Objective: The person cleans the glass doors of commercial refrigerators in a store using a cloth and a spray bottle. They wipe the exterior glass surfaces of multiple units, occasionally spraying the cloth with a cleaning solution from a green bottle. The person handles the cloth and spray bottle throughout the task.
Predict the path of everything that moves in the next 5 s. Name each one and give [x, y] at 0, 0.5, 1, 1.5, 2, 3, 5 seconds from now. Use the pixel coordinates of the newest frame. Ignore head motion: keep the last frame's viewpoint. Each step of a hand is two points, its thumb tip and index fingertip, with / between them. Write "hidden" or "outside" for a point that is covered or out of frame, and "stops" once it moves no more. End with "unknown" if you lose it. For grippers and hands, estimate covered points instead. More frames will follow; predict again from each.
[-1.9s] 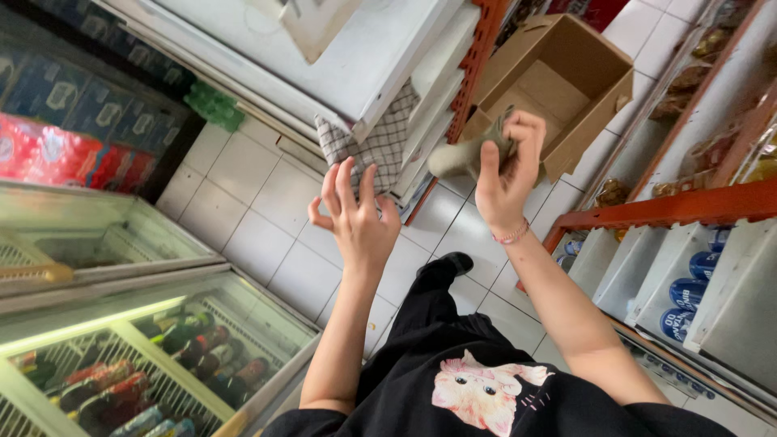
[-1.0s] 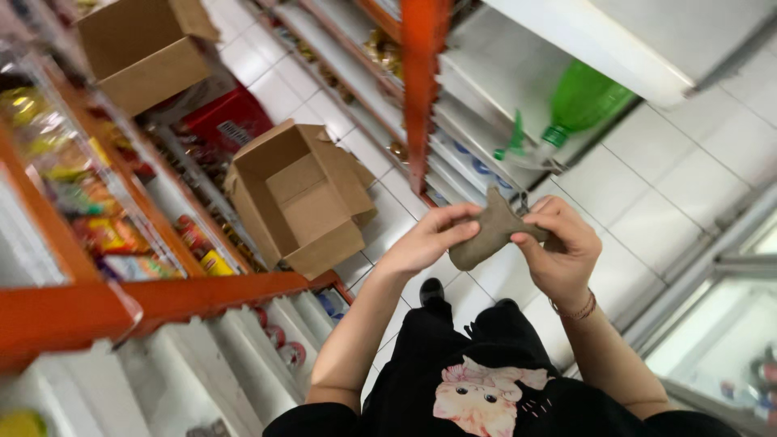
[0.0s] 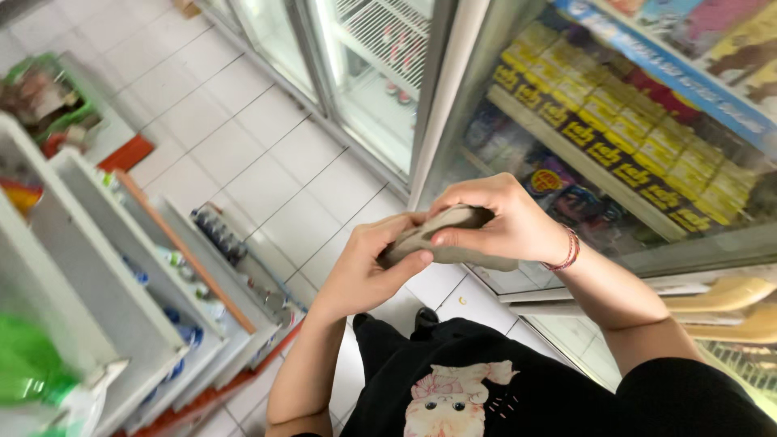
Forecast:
olive-gray cloth: [447, 240] [498, 137] [583, 69] outside outside hidden outside
left hand: [426, 258]/[429, 229] [460, 95]/[481, 73] [522, 15]/outside outside outside unknown
right hand: [439, 243]/[438, 221] [511, 184]/[504, 177] [586, 87]/[574, 39] outside outside unknown

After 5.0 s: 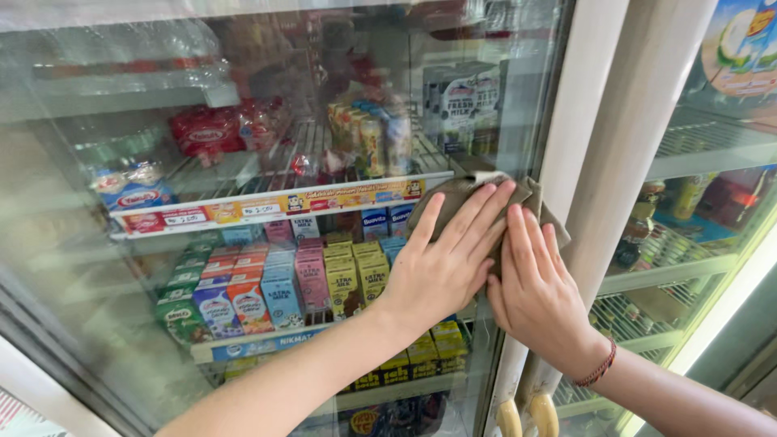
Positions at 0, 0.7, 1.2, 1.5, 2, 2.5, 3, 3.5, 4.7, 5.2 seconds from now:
olive-gray cloth: [495, 221] [294, 253] [145, 177] [146, 355] [102, 293] [176, 401] [234, 425] [254, 325] [395, 336] [438, 387]
left hand: [492, 250]/[516, 187] [281, 269]/[277, 206] [114, 218]/[88, 149] [122, 380]/[113, 326] [79, 350]/[77, 303] [158, 429]/[159, 390] outside/[224, 420] [240, 360]/[245, 321] [393, 360]/[389, 325] [429, 400]/[435, 373]
right hand: [490, 266]/[514, 211] [308, 305]/[284, 230] [186, 236]/[166, 175] [162, 397]/[153, 341] [122, 351]/[112, 302] [186, 429]/[181, 396] outside/[238, 420] [266, 363]/[263, 328] [406, 368]/[398, 336] [458, 411]/[441, 378]

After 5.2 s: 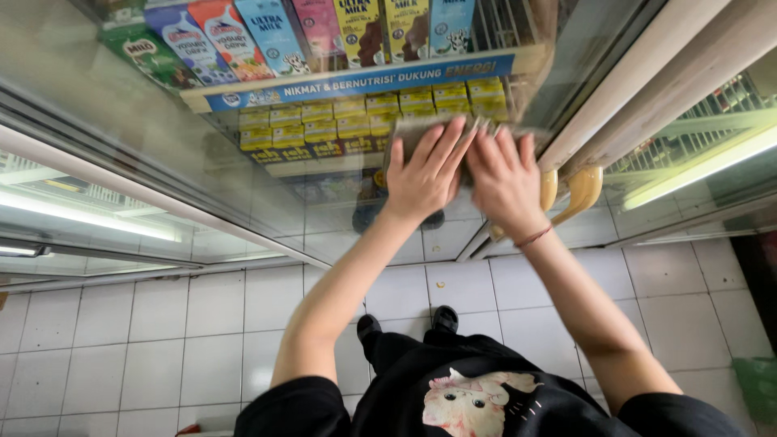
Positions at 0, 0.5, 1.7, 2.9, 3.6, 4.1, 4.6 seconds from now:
olive-gray cloth: [466, 146] [545, 85] [382, 233] [315, 239] [332, 247] [389, 248] [377, 188]
left hand: [453, 159]/[466, 130] [601, 107]/[628, 71] [382, 250]/[373, 228] [335, 242]/[304, 232] [347, 246]/[321, 237] [396, 251]/[406, 248] [394, 193]/[389, 188]
right hand: [484, 172]/[473, 136] [594, 128]/[603, 85] [403, 253]/[395, 226] [377, 247]/[376, 235] [396, 257]/[395, 253] [417, 250]/[417, 246] [442, 258]/[444, 253]

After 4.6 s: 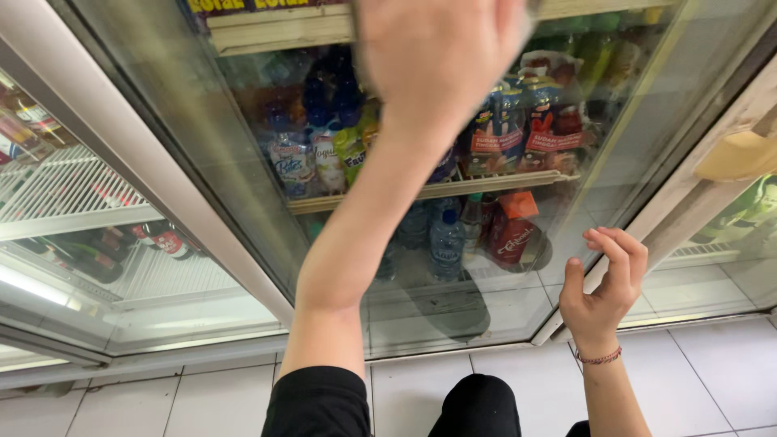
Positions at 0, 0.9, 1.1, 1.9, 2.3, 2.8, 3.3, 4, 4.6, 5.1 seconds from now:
olive-gray cloth: [443, 18] [561, 78] [582, 89] [508, 336] [529, 287] [465, 326] [419, 236] [322, 253] [372, 285] [362, 357]
right hand: [577, 256]/[591, 233] [623, 287]/[639, 265] [628, 298]/[642, 276] [584, 356]/[592, 336] [558, 364]/[562, 344] [532, 351]/[534, 333] [489, 356]/[486, 338] [440, 369]/[436, 354] [430, 379]/[424, 364] [433, 387]/[427, 373]

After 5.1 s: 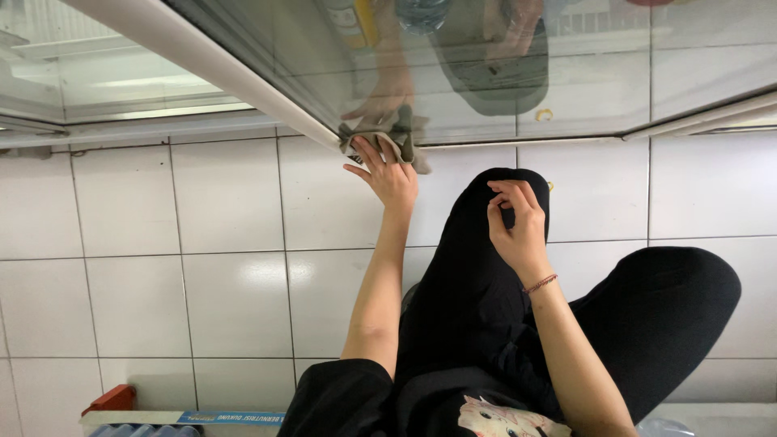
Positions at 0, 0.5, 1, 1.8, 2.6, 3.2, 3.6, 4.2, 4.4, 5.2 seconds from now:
olive-gray cloth: [388, 143] [463, 41] [478, 180] hidden hidden hidden hidden hidden hidden hidden
left hand: [404, 152]/[378, 131] [493, 43]/outside [474, 189]/[503, 167] unknown
right hand: [494, 201]/[490, 184] [508, 203]/[505, 182] [636, 224]/[640, 198] unknown

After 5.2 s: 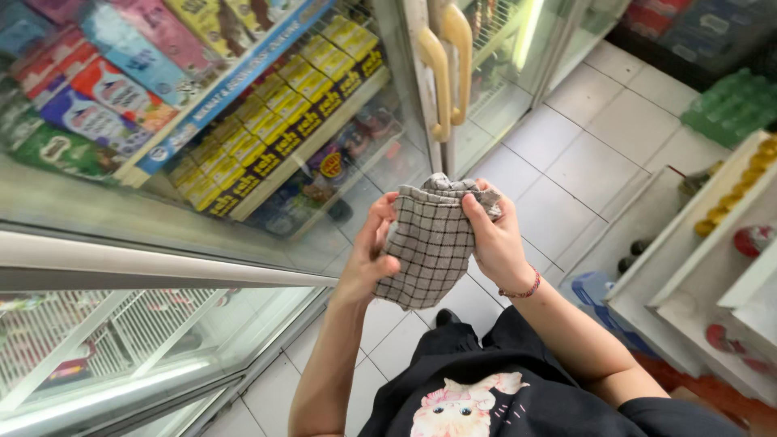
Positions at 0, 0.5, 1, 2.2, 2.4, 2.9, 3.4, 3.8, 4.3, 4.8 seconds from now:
white checkered cloth: [432, 240] [164, 108] outside hidden outside outside outside hidden [100, 244] [210, 167]
left hand: [388, 267]/[398, 215] [252, 168]/[145, 125] outside unknown
right hand: [468, 198]/[463, 202] [364, 104]/[360, 75] outside outside outside outside outside outside [154, 101]/[113, 75] [278, 62]/[268, 32]

